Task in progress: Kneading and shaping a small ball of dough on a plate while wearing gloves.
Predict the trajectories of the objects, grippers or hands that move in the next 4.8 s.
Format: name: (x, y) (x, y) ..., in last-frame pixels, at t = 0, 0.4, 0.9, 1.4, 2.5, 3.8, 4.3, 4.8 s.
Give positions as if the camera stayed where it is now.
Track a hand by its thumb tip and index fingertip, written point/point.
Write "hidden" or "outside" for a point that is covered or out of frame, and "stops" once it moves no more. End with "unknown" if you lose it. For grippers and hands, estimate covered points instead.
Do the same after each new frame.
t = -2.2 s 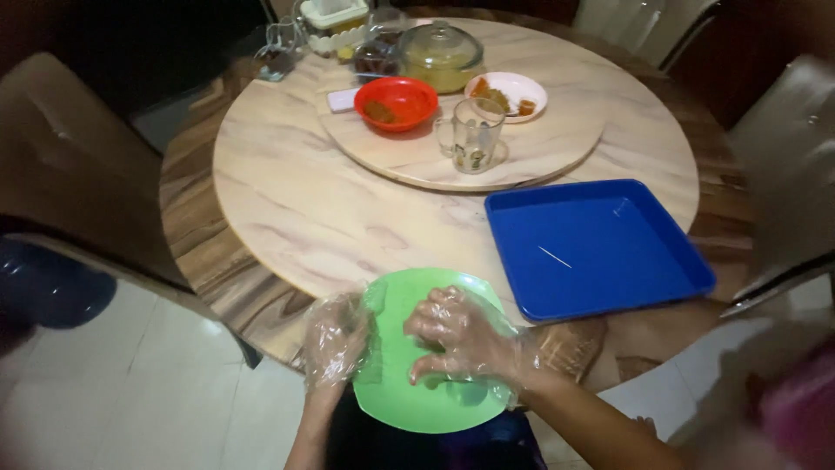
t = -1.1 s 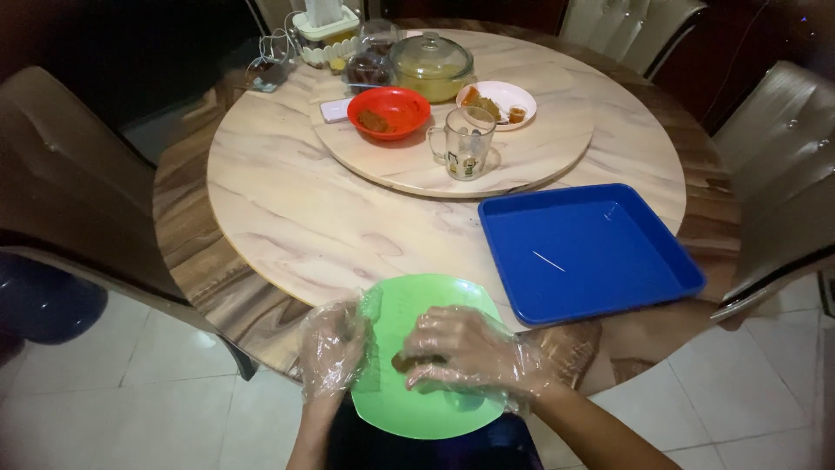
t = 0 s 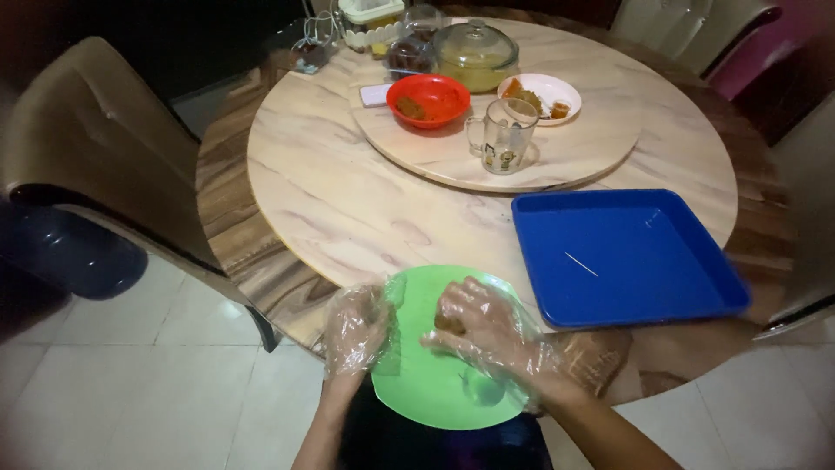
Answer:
small brown dough ball: (449, 322) (441, 360) hidden hidden hidden (445, 350) (459, 338) (458, 341)
right hand: (424, 337)/(443, 323) (425, 374)/(419, 358) (421, 382)/(443, 372) (424, 351)/(453, 361) (423, 375)/(440, 357) (422, 363)/(442, 346) (433, 356)/(421, 313) (423, 358)/(421, 347)

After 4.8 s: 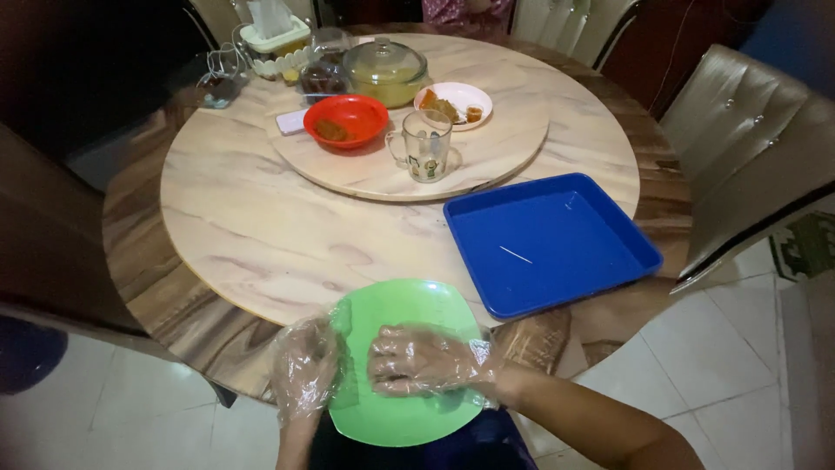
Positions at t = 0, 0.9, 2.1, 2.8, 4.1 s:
small brown dough ball: (404, 360) (403, 367) hidden (394, 332) (406, 364)
right hand: (374, 385)/(371, 374) (382, 392)/(399, 360) (381, 381)/(406, 393) (380, 385)/(375, 345) (391, 384)/(382, 364)

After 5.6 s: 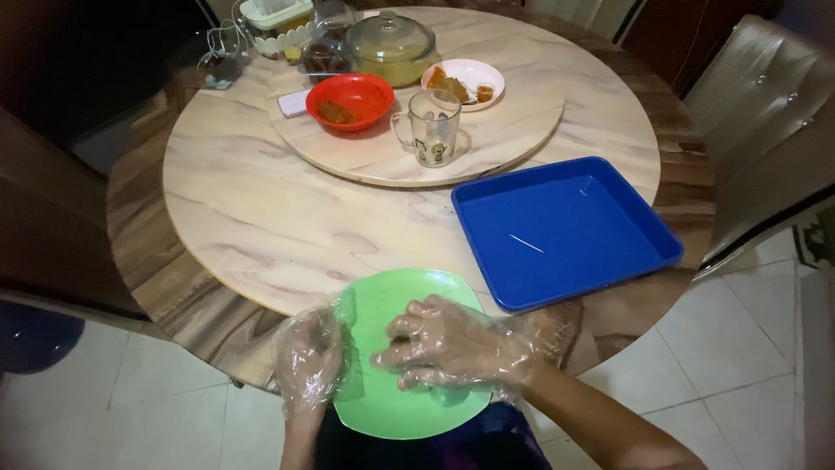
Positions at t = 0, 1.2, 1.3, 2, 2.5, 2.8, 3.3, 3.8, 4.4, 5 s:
small brown dough ball: (402, 346) hidden hidden (394, 363) (394, 347) (402, 358) (403, 344) (399, 352) (402, 360) (392, 376)
right hand: (401, 381)/(378, 358) (393, 386)/(384, 339) (396, 397)/(381, 358) (378, 363)/(408, 366) (386, 378)/(393, 335) (383, 387)/(379, 363) (375, 351)/(399, 347) (390, 379)/(369, 339) (378, 380)/(397, 361) (396, 373)/(377, 356)

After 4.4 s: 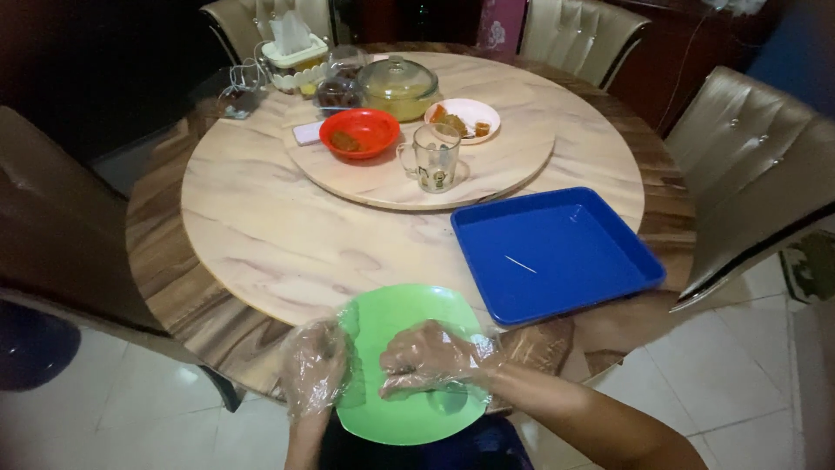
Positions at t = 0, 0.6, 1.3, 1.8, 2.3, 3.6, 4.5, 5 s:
small brown dough ball: (402, 371) (392, 385) (395, 386) (408, 380) (421, 375) (414, 357) (418, 397) hidden
right hand: (379, 388)/(396, 373) (397, 381)/(378, 366) (372, 410)/(375, 390) (373, 367)/(389, 368) (397, 401)/(410, 370) (394, 363)/(400, 345) (388, 364)/(407, 377) (390, 375)/(399, 361)

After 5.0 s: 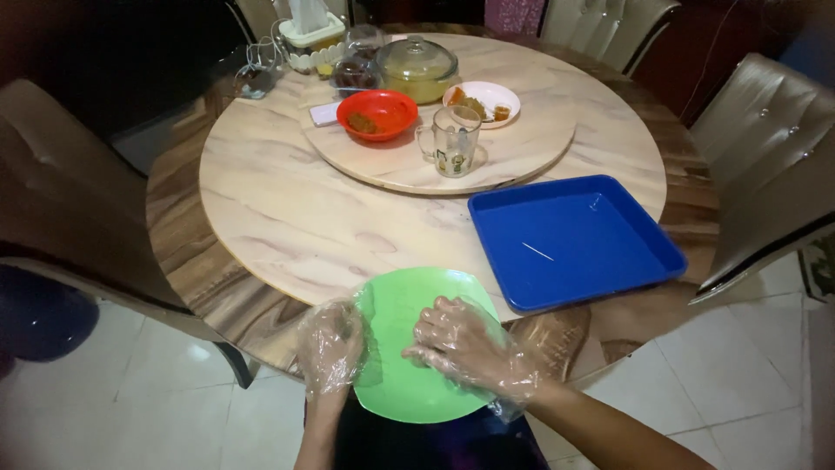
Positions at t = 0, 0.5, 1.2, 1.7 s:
right hand: (407, 354)/(416, 341) (427, 370)/(421, 353) (413, 340)/(436, 354) (405, 359)/(401, 339)

